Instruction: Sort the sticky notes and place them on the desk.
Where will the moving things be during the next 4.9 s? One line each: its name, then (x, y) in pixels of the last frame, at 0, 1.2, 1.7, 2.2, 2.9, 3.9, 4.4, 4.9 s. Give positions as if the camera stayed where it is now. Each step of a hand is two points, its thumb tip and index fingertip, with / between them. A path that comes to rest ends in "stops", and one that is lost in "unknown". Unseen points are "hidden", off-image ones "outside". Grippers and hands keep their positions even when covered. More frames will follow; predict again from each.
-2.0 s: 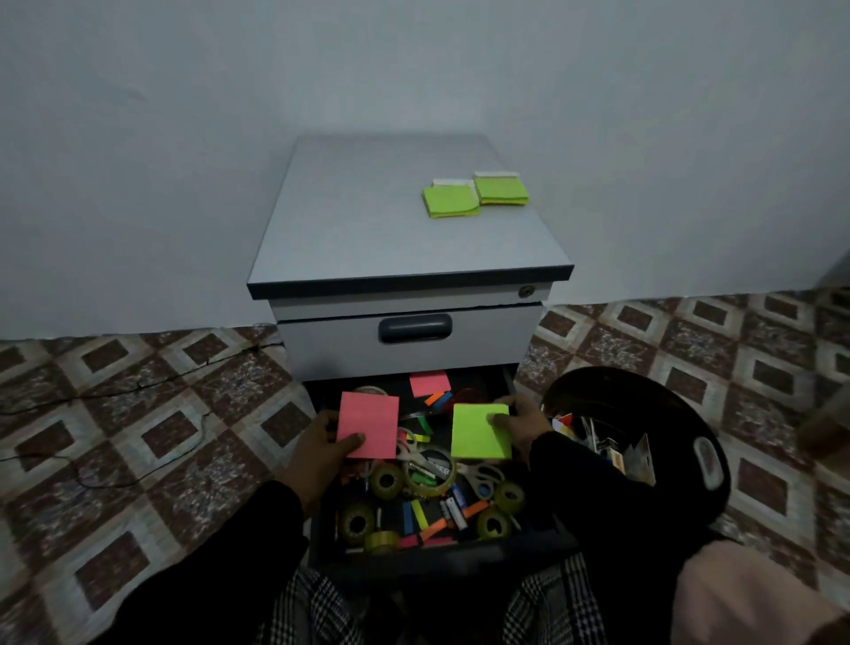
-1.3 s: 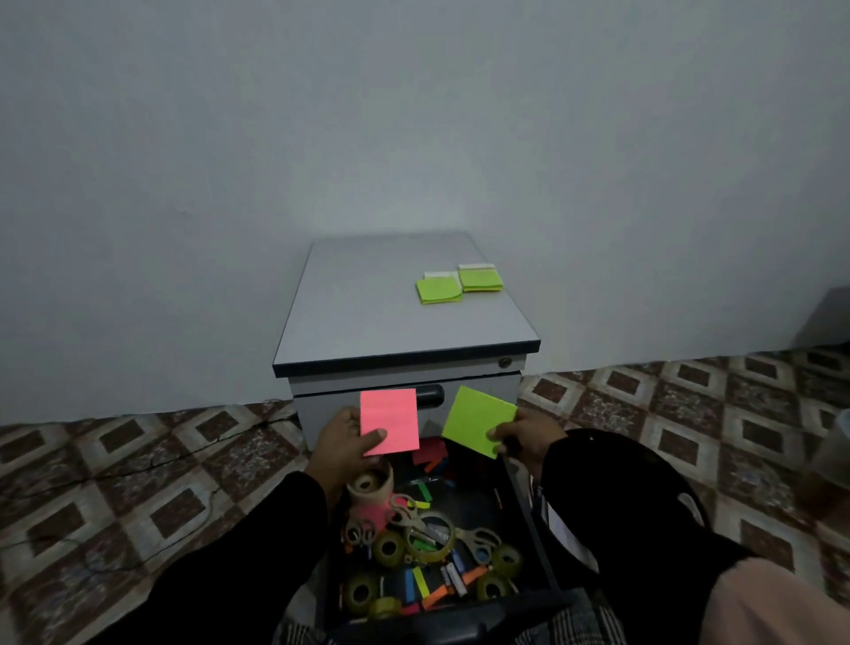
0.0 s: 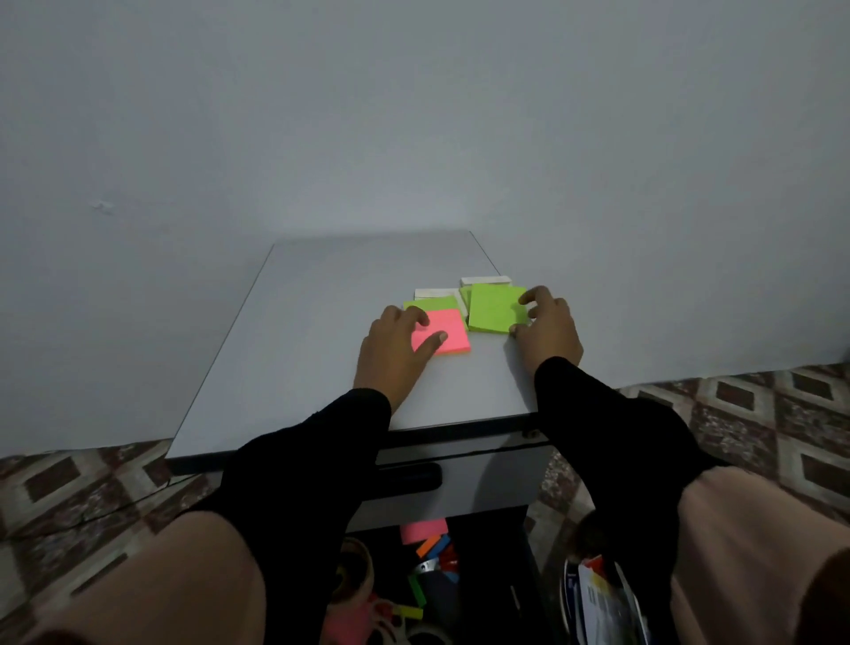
pink sticky note pad: (348, 622) (348, 622) (348, 622) (348, 622) (348, 622) outside outside (304, 621)
left hand: (442, 334)/(426, 323) (374, 523)/(356, 472) outside outside outside/(258, 623) outside/(274, 614) outside (286, 637)/(288, 641)
right hand: (523, 325)/(522, 301) (493, 446)/(500, 406) (473, 624)/(470, 575) outside outside/(359, 637) (392, 634)/(396, 638) outside (396, 591)/(405, 544)

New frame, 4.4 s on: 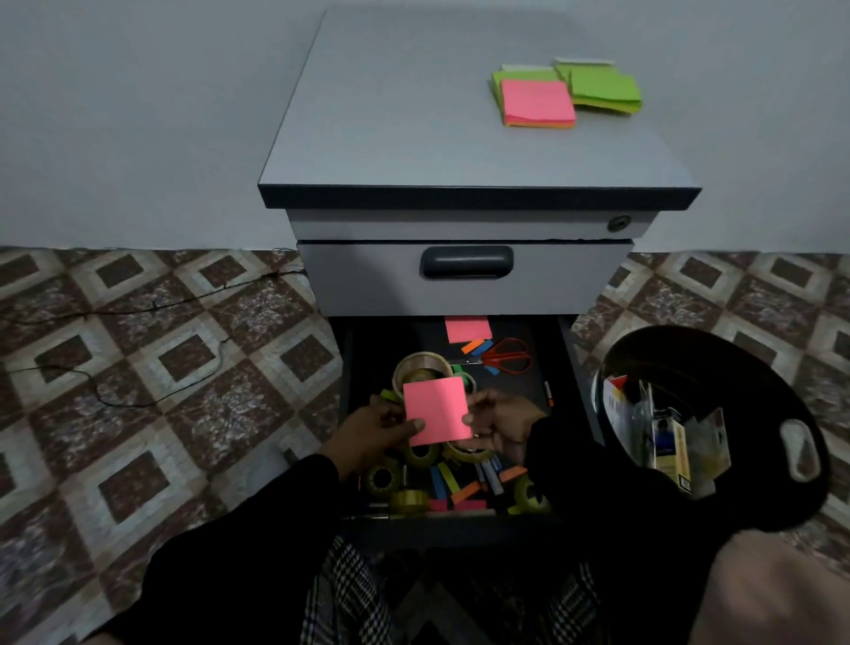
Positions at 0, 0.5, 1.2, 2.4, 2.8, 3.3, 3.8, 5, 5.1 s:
pink sticky note pad: (436, 410) (373, 371) (372, 379) (391, 378) (428, 340) (485, 216) (534, 125) (536, 101) (541, 94)
pink sticky note pad: (467, 330) (467, 330) (480, 354) (508, 368) (550, 328) (624, 183) (624, 103) (601, 88) (604, 82)
left hand: (421, 423)/(414, 419) (359, 380)/(361, 382) (358, 385)/(357, 382) (379, 388)/(382, 386) (408, 357)/(409, 361) (462, 233)/(460, 232) (521, 129)/(508, 129) (535, 124)/(535, 94) (525, 116)/(525, 93)
right hand: (463, 424)/(464, 410) (447, 369)/(454, 339) (484, 376)/(483, 368) (526, 376)/(535, 374) (577, 351)/(578, 327) (647, 225)/(673, 194) (638, 134)/(672, 115) (581, 114)/(622, 85) (580, 119)/(623, 82)

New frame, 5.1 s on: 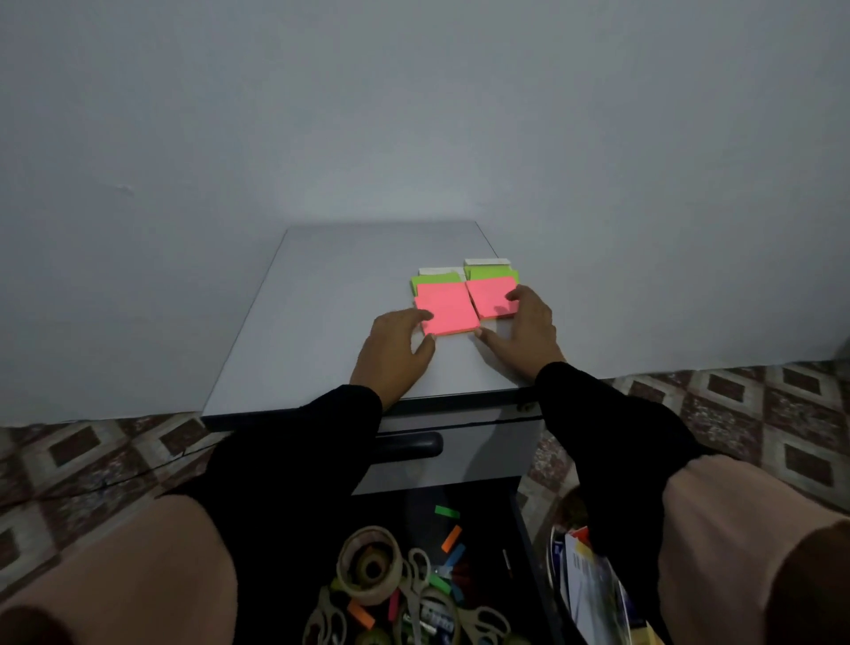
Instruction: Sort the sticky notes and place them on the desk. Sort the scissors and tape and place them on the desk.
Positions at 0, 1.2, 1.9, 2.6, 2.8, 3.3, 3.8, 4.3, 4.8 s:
cream-handled scissors: (413, 586) (413, 586) (413, 586) (407, 623) outside (332, 626) (326, 612) (328, 617) (331, 527)
cream-handled scissors: (477, 621) (477, 621) (477, 621) (477, 621) (477, 621) (472, 614) (467, 608) (468, 593) (402, 510)
left hand: (430, 333)/(430, 313) (335, 633)/(331, 627) (332, 630)/(335, 622) outside outside (339, 635)/(345, 634) (334, 638)/(339, 620) outside/(341, 622) (329, 584)/(333, 553)
right hand: (477, 327)/(507, 296) (481, 641)/(476, 614) outside/(410, 631) outside outside (441, 613)/(446, 597) (470, 611)/(467, 586) (461, 597)/(449, 583) (409, 536)/(404, 519)

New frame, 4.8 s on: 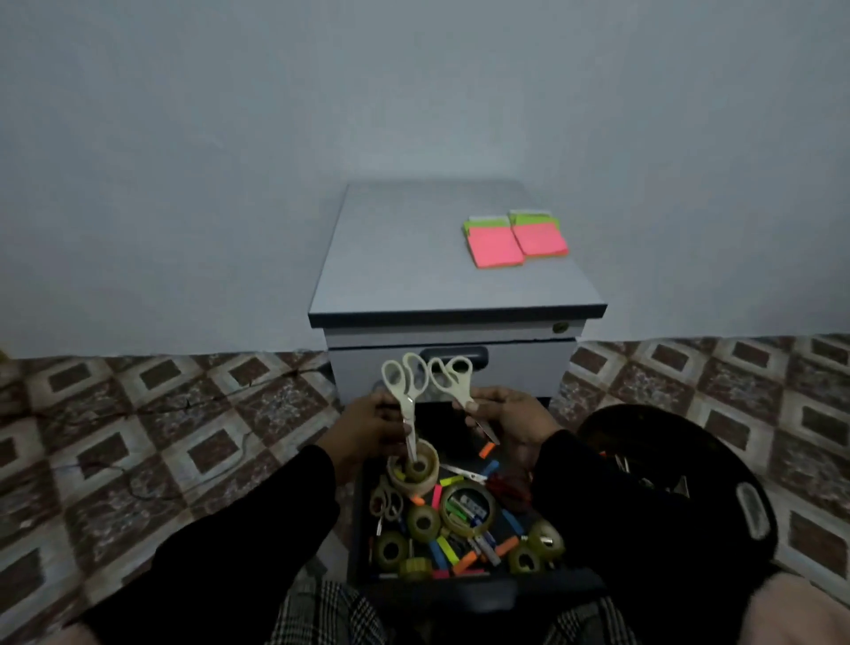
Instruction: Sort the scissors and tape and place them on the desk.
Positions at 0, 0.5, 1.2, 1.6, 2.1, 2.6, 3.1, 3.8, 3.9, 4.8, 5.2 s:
cream-handled scissors: (406, 398) (404, 294) (417, 267) (407, 241) (409, 226) stops
cream-handled scissors: (460, 391) (457, 280) (452, 260) (444, 234) (446, 224) stops
left hand: (408, 432)/(410, 412) (402, 313)/(391, 282) (420, 296)/(417, 284) (402, 260)/(398, 259) (410, 244)/(407, 244) (422, 271)/(413, 267) (429, 410)/(415, 401) (390, 480)/(390, 463) (388, 480)/(387, 464) (379, 495)/(383, 479) (393, 500)/(403, 482)
right hand: (466, 407)/(461, 398) (475, 299)/(472, 285) (444, 298)/(448, 299) (451, 267)/(447, 264) (449, 254)/(447, 252) (466, 272)/(463, 256) (499, 404)/(498, 387) (500, 487)/(497, 468) (502, 493)/(494, 474) (482, 553)/(481, 557) (469, 564)/(474, 571)

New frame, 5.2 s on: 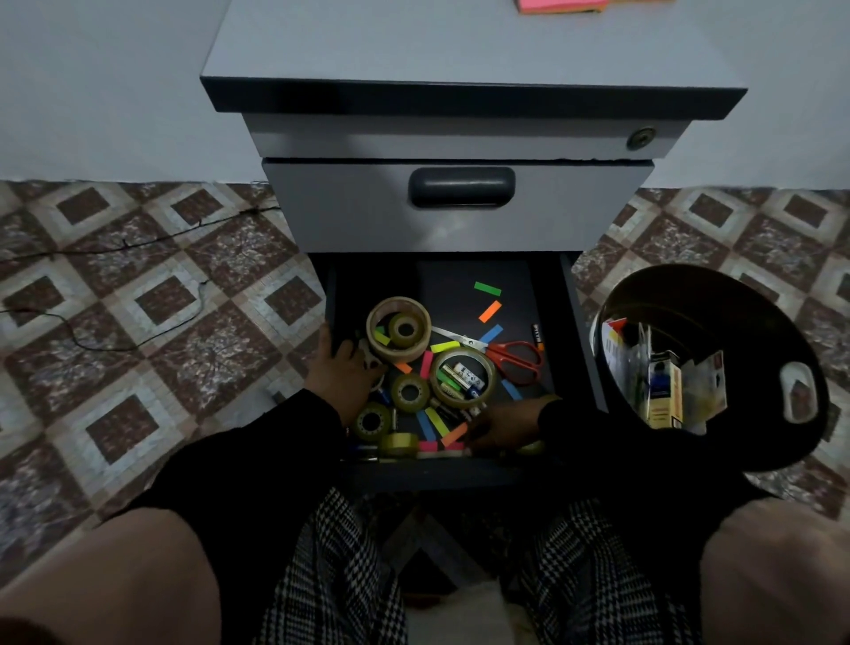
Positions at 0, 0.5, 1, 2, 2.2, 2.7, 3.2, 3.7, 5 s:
cream-handled scissors: (371, 366) (362, 358) (354, 350) (366, 340) (370, 314) (378, 133) outside outside outside
cream-handled scissors: hidden (485, 386) (504, 378) (483, 342) (481, 315) (512, 135) outside outside outside
left hand: (374, 375)/(386, 353) (379, 378)/(394, 353) (372, 376)/(389, 358) (369, 358)/(374, 354) (373, 329)/(380, 331) (363, 174)/(385, 141) outside outside (385, 212)/(384, 214)
right hand: (462, 447)/(466, 449) (501, 345)/(513, 350) (498, 405)/(513, 399) (508, 372)/(511, 381) (524, 350)/(518, 352) (586, 189)/(592, 168) outside outside (553, 234)/(558, 246)

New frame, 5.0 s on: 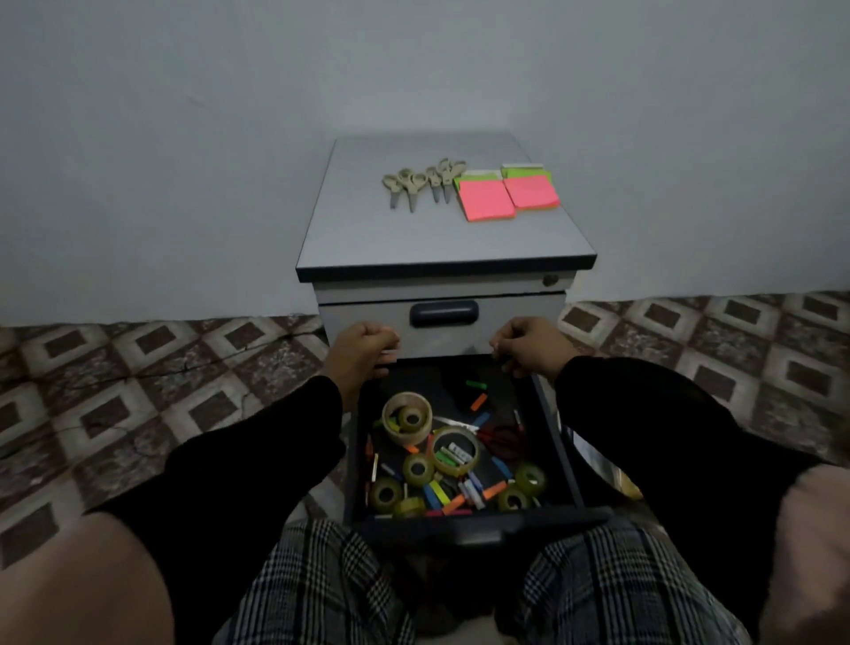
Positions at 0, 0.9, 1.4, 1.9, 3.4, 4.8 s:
red-handled scissors: (487, 435) (483, 435) (487, 442) (486, 441) (444, 278) (431, 182)
left hand: (396, 334)/(395, 335) (387, 427)/(367, 403) (391, 427)/(370, 406) (391, 434)/(369, 408) (367, 254)/(352, 237) (371, 206)/(350, 188)
right hand: (497, 341)/(499, 348) (490, 449)/(492, 437) (505, 454)/(507, 440) (497, 451)/(498, 447) (469, 286)/(474, 271) (451, 183)/(452, 183)

